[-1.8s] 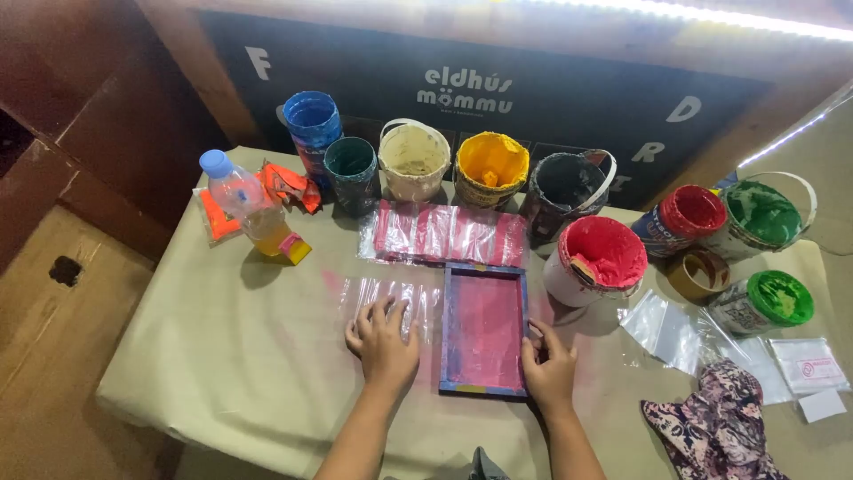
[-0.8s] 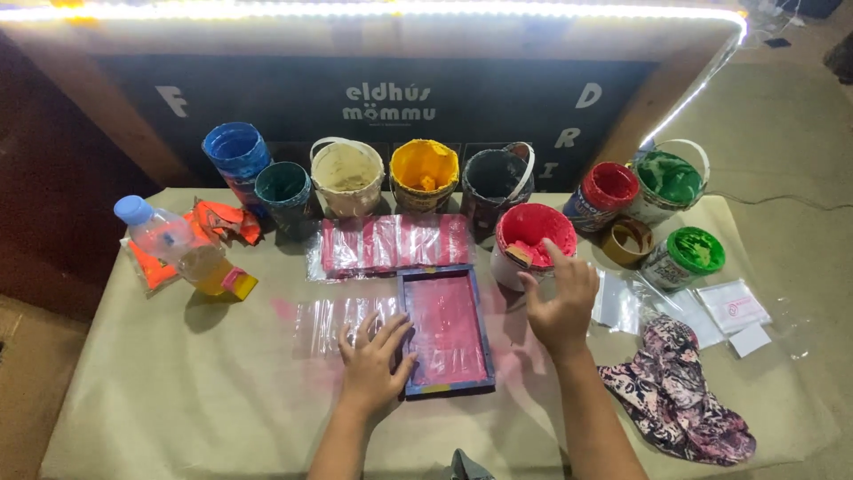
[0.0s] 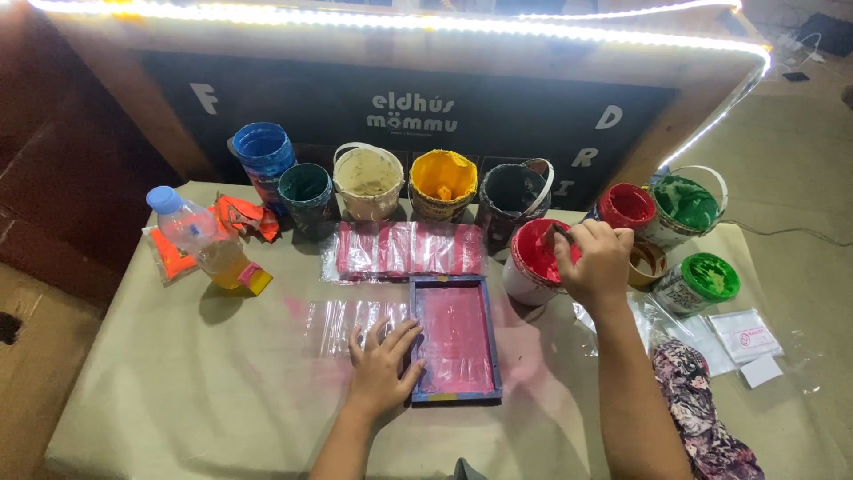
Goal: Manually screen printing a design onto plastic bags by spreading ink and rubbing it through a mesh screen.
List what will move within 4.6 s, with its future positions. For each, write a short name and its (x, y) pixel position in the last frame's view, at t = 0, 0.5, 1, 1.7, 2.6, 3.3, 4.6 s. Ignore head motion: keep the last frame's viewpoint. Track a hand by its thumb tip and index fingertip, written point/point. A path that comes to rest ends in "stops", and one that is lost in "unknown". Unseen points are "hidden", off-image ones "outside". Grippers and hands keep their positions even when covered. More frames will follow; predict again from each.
wooden ink stirring stick: (560, 236) (583, 253) (607, 270) (553, 285) (516, 313) (525, 312) (518, 316)
right hand: (559, 235)/(567, 235) (652, 241)/(639, 263) (682, 290)/(678, 294) (632, 301)/(622, 306) (576, 329)/(566, 341) (593, 331)/(581, 331) (584, 333)/(570, 334)

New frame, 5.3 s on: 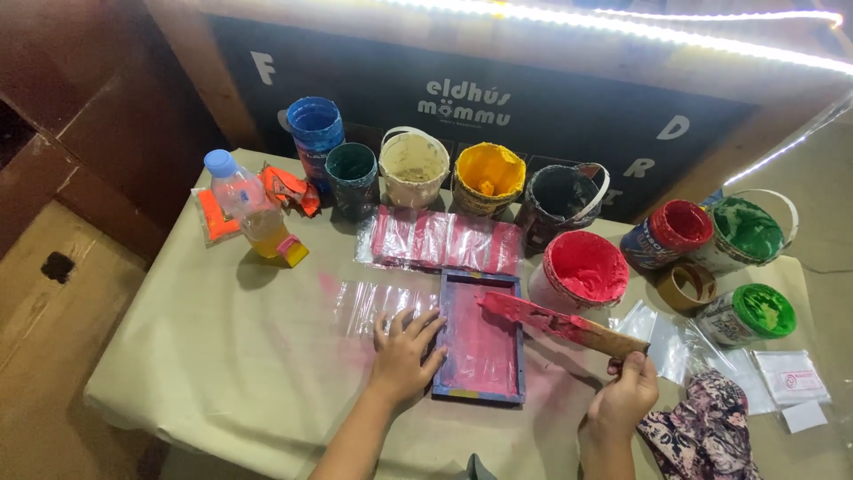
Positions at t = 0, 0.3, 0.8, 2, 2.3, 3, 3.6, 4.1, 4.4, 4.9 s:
wooden ink stirring stick: (565, 325) (571, 321) (620, 302) (636, 282) stops
small yellow squeegee: (292, 249) (292, 249) (292, 249) (292, 249) (292, 249) (372, 268) (486, 294) (495, 289) (488, 288) (487, 298)
left hand: (445, 349)/(444, 319) (445, 349)/(444, 319) (445, 349)/(444, 319) (311, 312)/(301, 280) (298, 306)/(286, 273) (364, 327)/(365, 290) (432, 328)/(443, 303) (456, 338)/(448, 308) stops
right hand: (637, 355)/(626, 355) (637, 361)/(632, 362) (671, 360)/(662, 357) (372, 295)/(365, 278) (333, 260)/(328, 245) (383, 277)/(388, 274) (500, 296)/(501, 288) (506, 293)/(501, 285) (496, 293)/(493, 283) (498, 301)/(490, 291)

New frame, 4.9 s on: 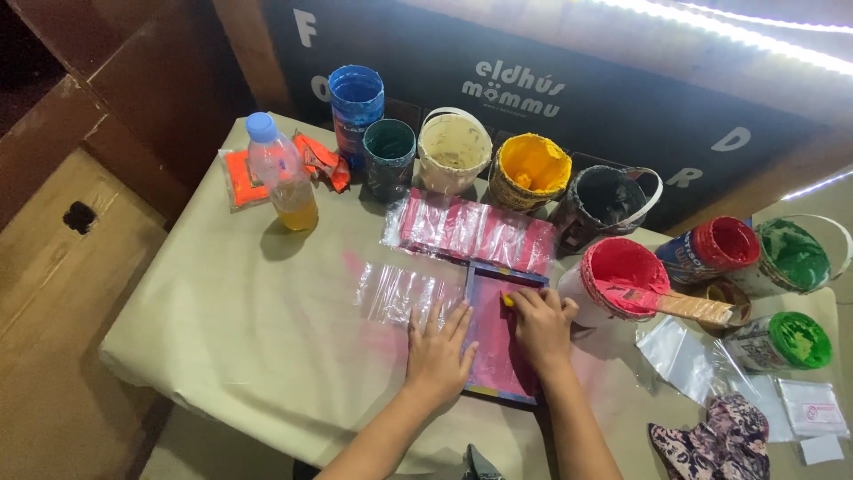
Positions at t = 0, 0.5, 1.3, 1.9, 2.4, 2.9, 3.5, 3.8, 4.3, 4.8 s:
small yellow squeegee: (508, 303) (504, 339) (521, 321) (501, 312) (498, 355) (525, 329) (517, 316) (513, 350) (513, 380) (508, 306)
left hand: (476, 343)/(471, 308) (477, 342)/(472, 306) (476, 343)/(474, 310) (476, 341)/(473, 308) (475, 339)/(472, 308) (470, 341)/(473, 308) (468, 343)/(472, 308) (469, 343)/(472, 308) (467, 338)/(473, 307) (470, 323)/(470, 315)
right hand: (517, 305)/(510, 294) (513, 347)/(508, 333) (528, 325)/(518, 315) (509, 319)/(501, 305) (511, 366)/(497, 350) (536, 338)/(520, 327) (523, 324)/(518, 310) (524, 361)/(514, 342) (525, 388)/(512, 374) (514, 311)/(506, 299)

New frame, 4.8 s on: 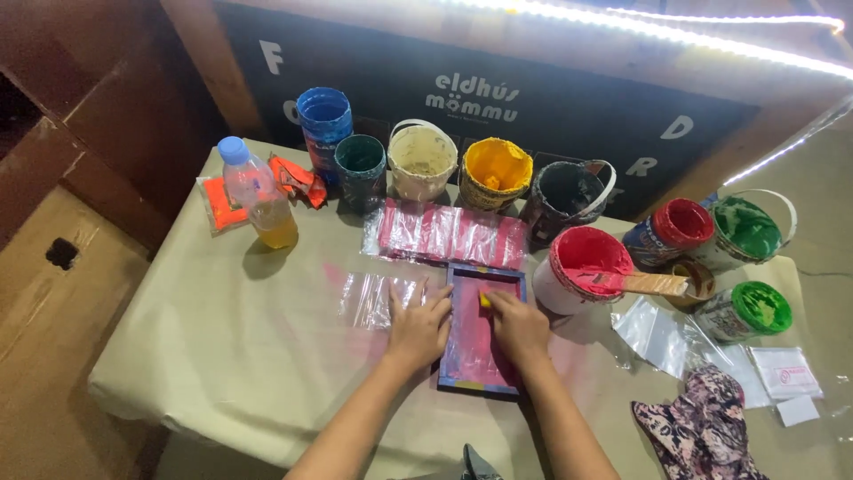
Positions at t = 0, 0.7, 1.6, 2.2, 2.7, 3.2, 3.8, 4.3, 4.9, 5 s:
small yellow squeegee: (485, 301) (498, 331) (496, 359) (502, 291) (490, 316) (489, 355) (502, 324) (480, 294) (477, 366) (479, 371)
left hand: (451, 320)/(450, 313) (452, 318)/(453, 307) (450, 317)/(453, 297) (450, 319)/(453, 292) (449, 319)/(453, 294) (453, 315)/(452, 286) stops
right hand: (493, 306)/(484, 296) (501, 340)/(497, 331) (510, 366)/(496, 354) (508, 293)/(501, 288) (498, 323)/(488, 312) (505, 366)/(491, 348) (504, 329)/(495, 321) (488, 298)/(479, 289) (486, 373)/(476, 356) (486, 380)/(479, 363)

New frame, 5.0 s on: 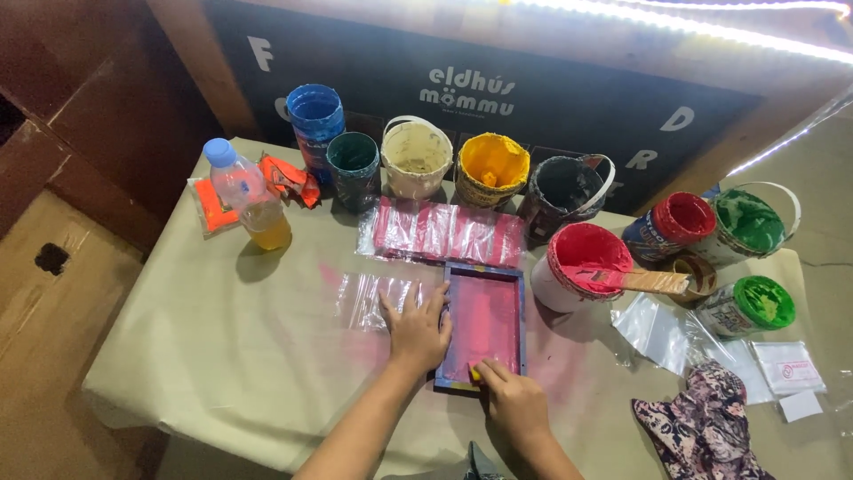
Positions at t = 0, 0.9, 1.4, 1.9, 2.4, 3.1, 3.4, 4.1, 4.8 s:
small yellow squeegee: (476, 373) (490, 332) (502, 336) (498, 297) (499, 349) (504, 338) (491, 286) (494, 358) (500, 321)
right hand: (482, 382)/(476, 365) (499, 339)/(487, 328) (511, 344)/(496, 333) (509, 301)/(499, 292) (510, 356)/(503, 344) (507, 341)/(495, 345) (497, 292)/(489, 286) (500, 363)/(494, 356) (510, 328)/(501, 316)

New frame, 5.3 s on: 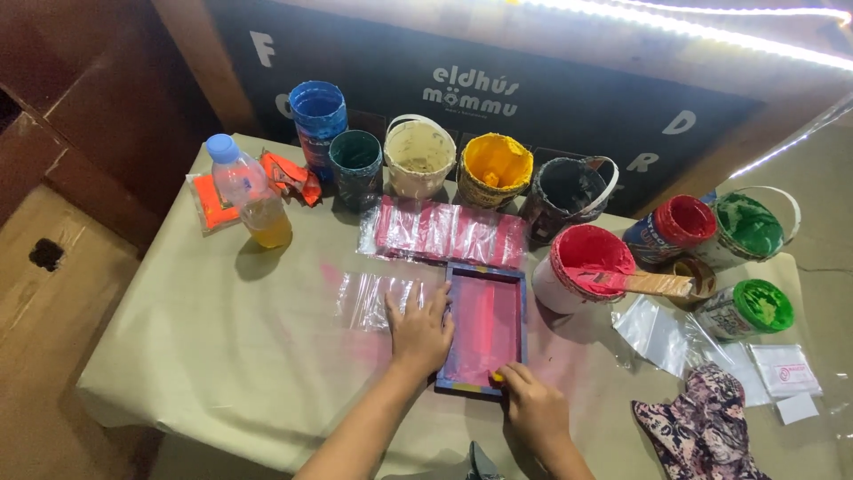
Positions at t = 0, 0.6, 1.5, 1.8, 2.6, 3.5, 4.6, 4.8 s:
small yellow squeegee: (497, 377) (496, 285) (498, 345) (485, 278) (479, 371) (468, 305) (465, 282) (463, 319)
right hand: (509, 387)/(499, 371) (499, 288)/(492, 285) (505, 352)/(495, 345) (488, 282)/(483, 278) (492, 380)/(480, 366) (477, 311)/(467, 303) (469, 284)/(465, 282) (471, 327)/(461, 317)

